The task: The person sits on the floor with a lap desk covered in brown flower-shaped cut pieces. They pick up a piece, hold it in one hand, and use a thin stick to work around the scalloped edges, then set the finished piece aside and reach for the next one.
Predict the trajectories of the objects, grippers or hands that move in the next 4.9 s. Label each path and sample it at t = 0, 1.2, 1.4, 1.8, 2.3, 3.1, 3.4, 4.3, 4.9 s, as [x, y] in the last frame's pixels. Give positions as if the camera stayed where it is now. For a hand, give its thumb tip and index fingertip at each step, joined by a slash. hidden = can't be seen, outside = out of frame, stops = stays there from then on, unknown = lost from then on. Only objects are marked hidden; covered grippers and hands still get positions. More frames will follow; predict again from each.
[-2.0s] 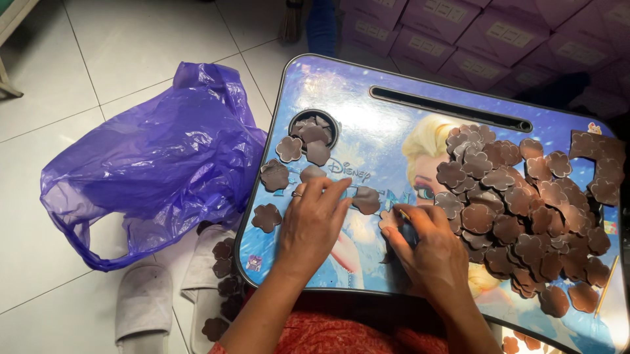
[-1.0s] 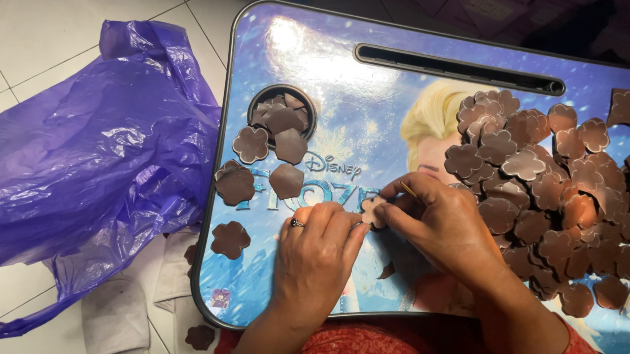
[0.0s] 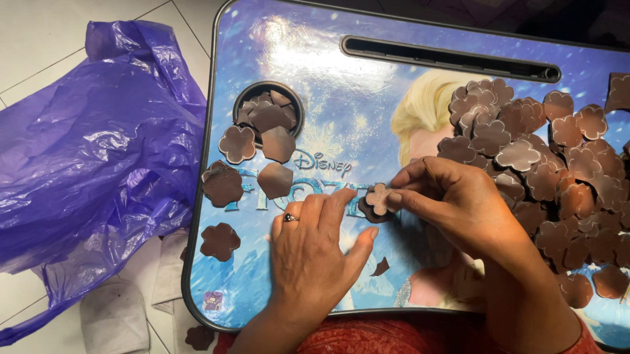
thin yellowish stick: [429, 171] [405, 180] [405, 181] [405, 181] [404, 181] [462, 172] hidden hidden [370, 254]
tan flower-shaped template: [379, 199] [369, 205] [369, 206] [369, 207] [368, 205] [386, 208] [391, 209] [364, 216] [342, 224]
brown flower-shaped piece: [373, 207] [368, 208] [368, 208] [369, 209] [366, 207] [389, 207] [395, 208] [366, 216] [341, 225]
left hand: [372, 233]/[349, 195] [362, 228]/[345, 205] [359, 225]/[345, 205] [360, 225]/[348, 206] [359, 226]/[346, 205] [381, 226]/[365, 214] [388, 228]/[369, 217] [375, 256]/[361, 232] [329, 272]/[327, 257]
right hand: [400, 196]/[396, 186] [379, 206]/[382, 193] [381, 205]/[387, 193] [380, 207]/[389, 197] [379, 204]/[387, 195] [426, 186]/[420, 177] [421, 206]/[415, 191] [404, 196]/[395, 189] [343, 241]/[340, 233]

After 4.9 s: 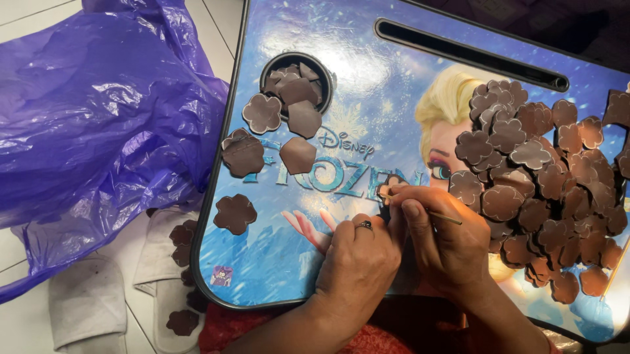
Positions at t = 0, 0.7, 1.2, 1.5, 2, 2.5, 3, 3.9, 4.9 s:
thin yellowish stick: [436, 214] [421, 225] [432, 220] [430, 219] [430, 204] [424, 197] [430, 189] [450, 182] [474, 195]
tan flower-shaped template: [392, 191] [389, 192] [389, 191] [390, 190] [388, 189] [388, 187] [389, 185] [398, 187] [418, 187]
brown flower-shaped piece: [392, 192] [388, 192] [388, 191] [389, 190] [387, 189] [387, 187] [388, 185] [398, 187] [417, 187]
left hand: [376, 237]/[375, 223] [372, 243]/[366, 239] [375, 242]/[372, 231] [371, 240]/[366, 234] [373, 236]/[373, 215] [373, 232]/[376, 196] [378, 228]/[386, 183] [385, 229]/[394, 193] [420, 225]/[420, 184]
right hand: [409, 201]/[402, 195] [393, 205]/[392, 200] [404, 202]/[398, 199] [401, 202]/[398, 199] [406, 194]/[397, 194] [398, 185]/[396, 186] [409, 177]/[409, 180] [432, 169]/[429, 173] [458, 184]/[454, 186]

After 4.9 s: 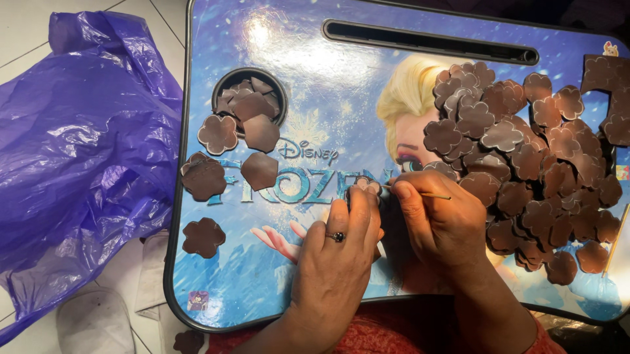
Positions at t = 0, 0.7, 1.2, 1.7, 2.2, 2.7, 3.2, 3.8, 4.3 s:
thin yellowish stick: [419, 193] [420, 196] [433, 192] [425, 198] [418, 203] [412, 210] [412, 210] [405, 219] [432, 215]
left hand: [374, 228]/[366, 187] [376, 233]/[374, 190] [374, 233]/[377, 187] [356, 233]/[377, 187] [353, 234]/[378, 186] [351, 227]/[374, 188] [361, 215]/[375, 194] [360, 215]/[368, 199] [355, 228]/[369, 200]
right hand: [402, 183]/[400, 185] [402, 188]/[400, 189] [413, 182]/[410, 184] [406, 188]/[405, 191] [401, 195]/[401, 203] [391, 204]/[394, 210] [392, 205]/[392, 210] [384, 213]/[385, 215] [411, 203]/[399, 204]

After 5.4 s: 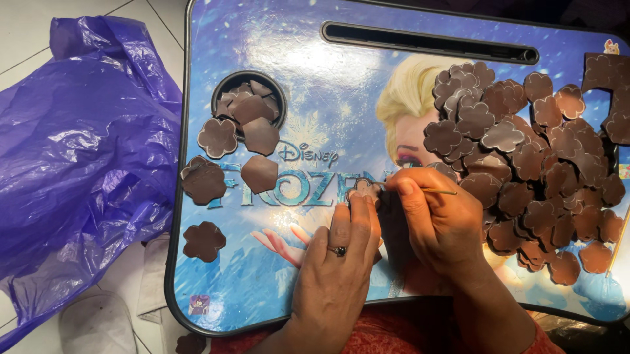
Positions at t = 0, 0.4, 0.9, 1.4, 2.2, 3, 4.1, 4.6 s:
thin yellowish stick: [418, 189] [425, 189] [483, 194] [422, 199] hidden hidden hidden hidden
tan flower-shaped template: [364, 192] [365, 192] [369, 193] [324, 191] hidden [342, 211] stops
brown flower-shaped piece: [364, 193] [367, 192] [374, 203] [374, 203] [573, 209] hidden hidden hidden
left hand: [358, 247]/[364, 199] [372, 247]/[374, 192] [387, 211]/[376, 176] [338, 201]/[326, 185] [379, 215]/[384, 184] outside/[436, 327] [391, 331]/[418, 297] outside/[424, 321]
right hand: [405, 182]/[395, 182] [407, 180]/[401, 181] [471, 178]/[447, 189] [415, 205]/[412, 188] outside [552, 336]/[609, 326] [588, 326]/[605, 314] unknown

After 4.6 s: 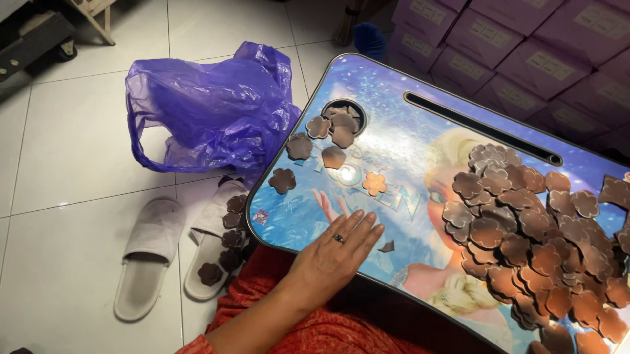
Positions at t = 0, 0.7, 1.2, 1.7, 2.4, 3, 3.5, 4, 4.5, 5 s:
thin yellowish stick: hidden hidden [336, 177] [324, 92] [366, 92] [388, 109] [348, 143] [380, 176] [449, 179] [412, 166]
tan flower-shaped template: [374, 183] [374, 183] [374, 183] [374, 183] [374, 183] [374, 183] [374, 183] [359, 197] [410, 200] [379, 194]
brown roughly hexagonal piece: [334, 157] [334, 157] [334, 157] [334, 157] [334, 157] [334, 157] [334, 157] [311, 161] [378, 148] [375, 152]
brown flower piece with white outline: [318, 127] [318, 127] [318, 127] [310, 120] [306, 117] [305, 161] [318, 76] [333, 68] stops
brown flower-shaped piece: hidden hidden hidden hidden [347, 114] [364, 133] [330, 112] stops
left hand: [355, 270]/[379, 227] [226, 124]/[221, 119] [236, 94]/[229, 89] [286, 103]/[284, 77] [278, 92]/[279, 82] [279, 136]/[279, 130] [271, 156]/[280, 143] [302, 154]/[302, 134] [366, 148]/[369, 127] [363, 159]/[362, 152]

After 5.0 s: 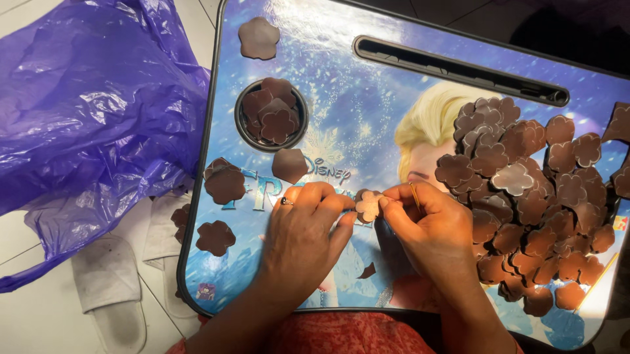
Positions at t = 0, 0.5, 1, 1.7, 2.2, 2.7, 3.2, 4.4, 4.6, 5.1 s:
thin yellowish stick: [414, 195] [415, 201] [407, 195] [405, 221] [406, 221] [407, 222] [405, 223] [413, 224] stops
left hand: [351, 219]/[346, 207] [347, 213]/[342, 206] [343, 210]/[345, 198] [355, 214]/[358, 192] [348, 215]/[358, 190] [347, 211]/[353, 185] [343, 212]/[353, 186] [358, 211]/[361, 191] stops
right hand: [385, 201]/[386, 199] [383, 204]/[388, 196] [380, 200]/[383, 194] [378, 227]/[389, 194] [378, 223]/[388, 194] [377, 223]/[386, 193] [377, 223]/[385, 193] [385, 221]/[390, 196] stops

